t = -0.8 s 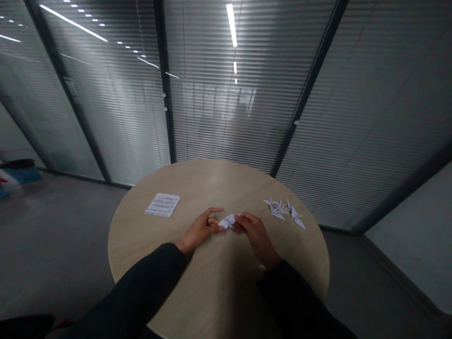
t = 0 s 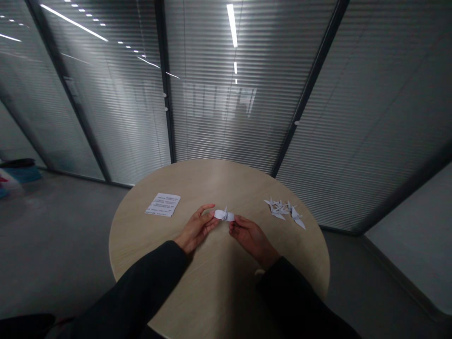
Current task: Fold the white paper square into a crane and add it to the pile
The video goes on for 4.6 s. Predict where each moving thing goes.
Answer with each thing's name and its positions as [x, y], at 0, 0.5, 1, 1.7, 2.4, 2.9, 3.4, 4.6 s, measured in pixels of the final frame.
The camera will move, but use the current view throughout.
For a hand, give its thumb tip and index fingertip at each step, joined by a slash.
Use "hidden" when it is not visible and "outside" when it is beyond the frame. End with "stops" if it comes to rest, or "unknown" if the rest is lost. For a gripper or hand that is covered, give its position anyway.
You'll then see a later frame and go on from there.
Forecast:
white paper crane: [225, 216] [227, 217] [227, 220] [226, 216] [226, 214] [251, 212] [277, 219] [274, 217]
left hand: [214, 214]/[213, 206] [218, 214]/[216, 206] [224, 218]/[219, 209] [216, 215]/[214, 209] [212, 209]/[210, 208] stops
right hand: [234, 218]/[234, 218] [234, 217]/[232, 218] [232, 218]/[231, 222] [234, 217]/[234, 218] [237, 217]/[236, 218] [261, 214]/[264, 214] [287, 223]/[291, 222] [278, 214]/[278, 215]

